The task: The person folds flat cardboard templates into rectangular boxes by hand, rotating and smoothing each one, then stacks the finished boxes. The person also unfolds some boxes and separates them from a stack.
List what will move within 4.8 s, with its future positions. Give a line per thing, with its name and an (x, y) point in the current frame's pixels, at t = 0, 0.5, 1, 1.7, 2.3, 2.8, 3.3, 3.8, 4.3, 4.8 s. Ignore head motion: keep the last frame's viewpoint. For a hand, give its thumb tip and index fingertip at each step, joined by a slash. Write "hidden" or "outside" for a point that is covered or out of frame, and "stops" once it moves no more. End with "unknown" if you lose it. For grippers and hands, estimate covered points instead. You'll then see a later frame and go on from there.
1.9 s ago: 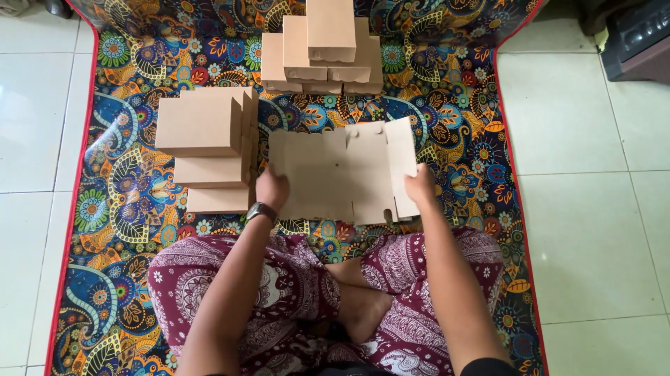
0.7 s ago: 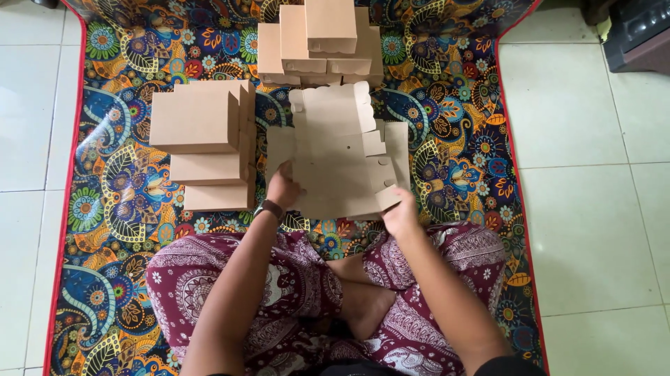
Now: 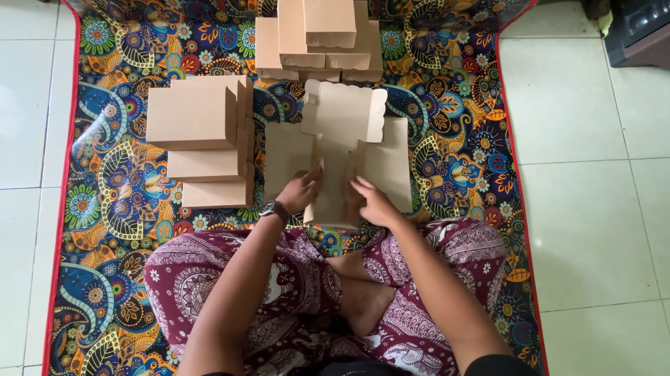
brown cardboard box template: (340, 154) (341, 155) (341, 157) (332, 154) (330, 150) (333, 152) (339, 178) (341, 170) (340, 181) (339, 181)
left hand: (317, 184)/(325, 175) (306, 205)/(322, 183) (299, 200)/(301, 174) (309, 210)/(317, 161) (317, 214)/(319, 166) (317, 172)/(321, 150) (315, 160)/(317, 161) (323, 174)/(316, 141) (320, 155)/(305, 135) (323, 164)/(303, 131)
right hand: (365, 210)/(348, 181) (356, 220)/(349, 187) (354, 221)/(373, 175) (359, 213)/(359, 166) (359, 213)/(343, 170) (345, 173)/(359, 145) (363, 159)/(363, 162) (357, 167)/(377, 134) (367, 154)/(378, 138) (366, 156)/(387, 131)

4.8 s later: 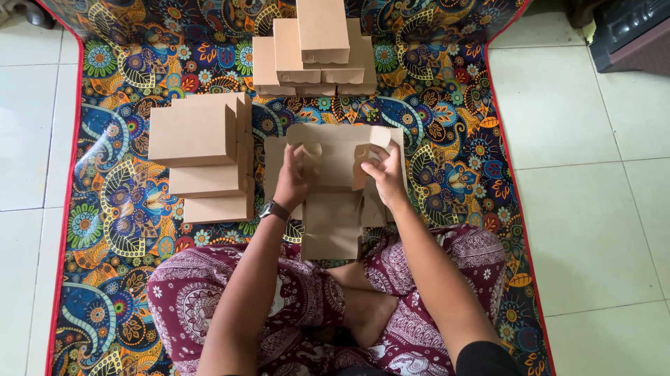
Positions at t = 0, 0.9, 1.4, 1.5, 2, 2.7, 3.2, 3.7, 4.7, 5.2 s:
brown cardboard box template: (336, 189) (336, 191) (337, 193) (337, 193) (336, 194) (333, 194) (327, 189) (341, 170) (353, 184) (353, 185)
left hand: (320, 173)/(300, 142) (329, 176)/(315, 144) (329, 170)/(322, 159) (329, 170)/(318, 164) (300, 165)/(305, 148) (295, 177)/(309, 157) (311, 156)/(278, 124) (332, 184)/(331, 184) (355, 177)/(341, 147) (369, 192)/(345, 164)
right hand: (362, 164)/(380, 139) (374, 158)/(367, 154) (371, 151)/(368, 151) (370, 154)/(367, 157) (358, 162)/(368, 141) (375, 181)/(362, 162) (367, 156)/(370, 145) (396, 159)/(400, 155) (401, 179)/(396, 167) (401, 178)/(398, 170)

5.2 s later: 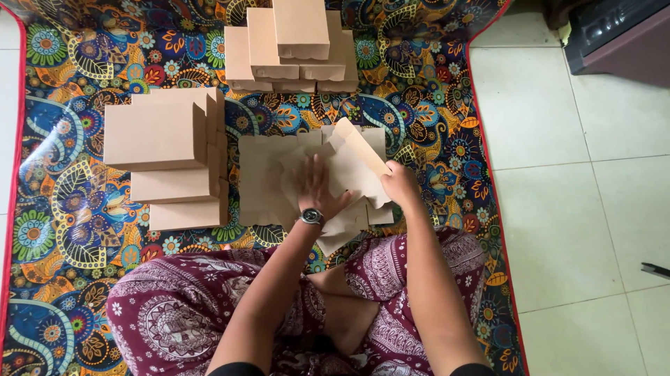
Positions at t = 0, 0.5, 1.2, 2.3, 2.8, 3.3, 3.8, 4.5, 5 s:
brown cardboard box template: (335, 185) (331, 197) (318, 211) (339, 192) (337, 184) (331, 173) (332, 171) (331, 170) (316, 178)
left hand: (351, 193)/(326, 163) (349, 203)/(330, 173) (328, 230)/(301, 188) (308, 228)/(312, 188) (300, 242)/(307, 217) (301, 228)/(299, 219) (304, 214)/(296, 208) (279, 164)/(260, 146) (306, 180)/(308, 171)
right hand: (384, 179)/(380, 170) (347, 202)/(335, 176) (318, 213)/(328, 173) (405, 169)/(417, 152) (315, 265)/(316, 246) (345, 233)/(343, 232) (347, 218)/(351, 214) (333, 220)/(333, 223) (338, 194)/(339, 190)

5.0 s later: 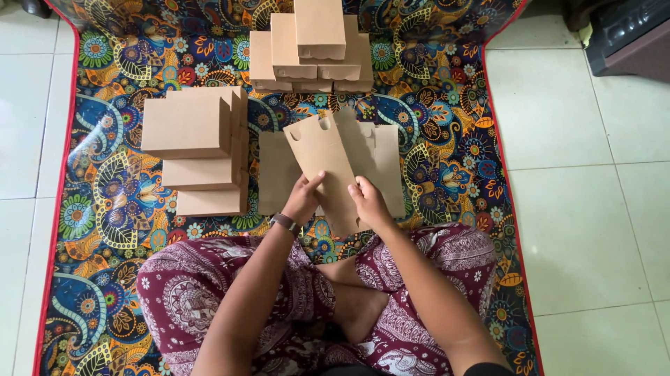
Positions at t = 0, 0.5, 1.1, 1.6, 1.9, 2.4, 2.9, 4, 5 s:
brown cardboard box template: (330, 172) (333, 180) (335, 175) (337, 175) (317, 197) (346, 185) (346, 164) (347, 165) (339, 162)
left hand: (320, 174)/(322, 166) (323, 180)/(324, 179) (319, 173)/(319, 171) (320, 173)/(302, 157) (279, 153)/(305, 154) (312, 188)/(308, 183) (306, 175)/(303, 175) (319, 178)/(315, 183) (308, 175)/(309, 179)
right hand: (351, 187)/(351, 185) (335, 193)/(349, 195) (362, 175)/(362, 169) (369, 168)/(378, 159) (364, 163)/(369, 140) (367, 128)/(373, 107) (323, 218)/(324, 214) (321, 183)/(324, 179) (320, 171)/(320, 165)

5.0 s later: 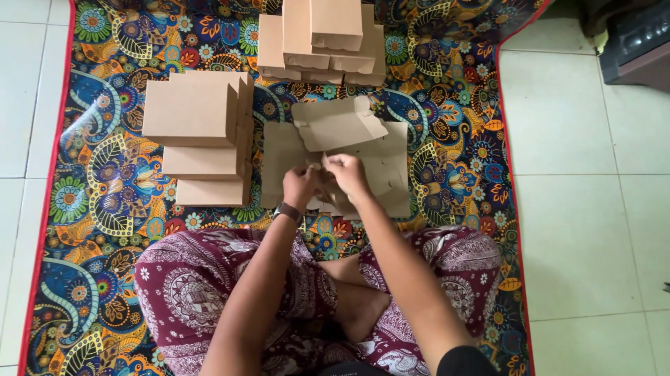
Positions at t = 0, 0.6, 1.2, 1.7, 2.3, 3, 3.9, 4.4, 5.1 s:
brown cardboard box template: (348, 158) (352, 159) (350, 166) (334, 163) (331, 154) (319, 150) (322, 154) (319, 165) (319, 167)
left hand: (315, 169)/(316, 173) (321, 171)/(320, 174) (322, 175)/(318, 176) (301, 171)/(296, 167) (379, 215)/(370, 206) (349, 183)/(346, 188) (349, 186)/(351, 183) (345, 176)/(339, 173) (339, 182)/(343, 176)
right hand: (328, 166)/(328, 160) (327, 176)/(329, 173) (329, 181)/(325, 179) (373, 155)/(375, 150) (373, 186)/(379, 184) (358, 182)/(361, 188) (351, 189)/(352, 184) (348, 190)/(345, 189) (352, 184)/(350, 187)

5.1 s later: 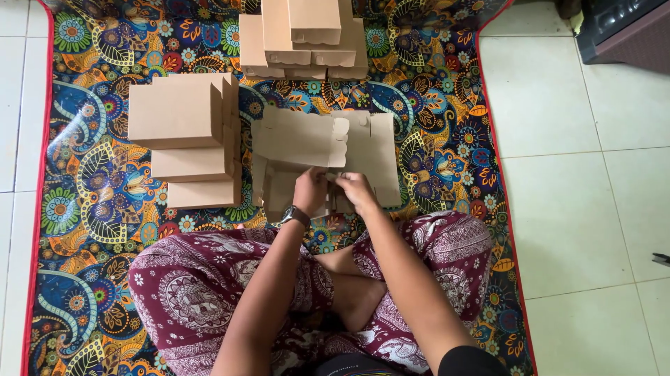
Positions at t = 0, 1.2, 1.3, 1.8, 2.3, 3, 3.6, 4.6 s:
brown cardboard box template: (301, 164) (331, 148) (333, 150) (330, 150) (341, 148) (332, 156) (334, 165) (357, 171)
left hand: (322, 178)/(326, 172) (291, 158)/(281, 155) (294, 158)/(287, 158) (297, 170)/(297, 165) (312, 177)/(313, 172) (291, 156)/(285, 156) (302, 165)/(296, 143) (329, 164)/(327, 157)
right hand: (335, 180)/(334, 182) (357, 153)/(362, 147) (327, 165)/(333, 165) (318, 188)/(319, 194) (315, 179)/(321, 183) (315, 196)/(319, 194) (304, 221)/(317, 205) (335, 166)/(336, 166)

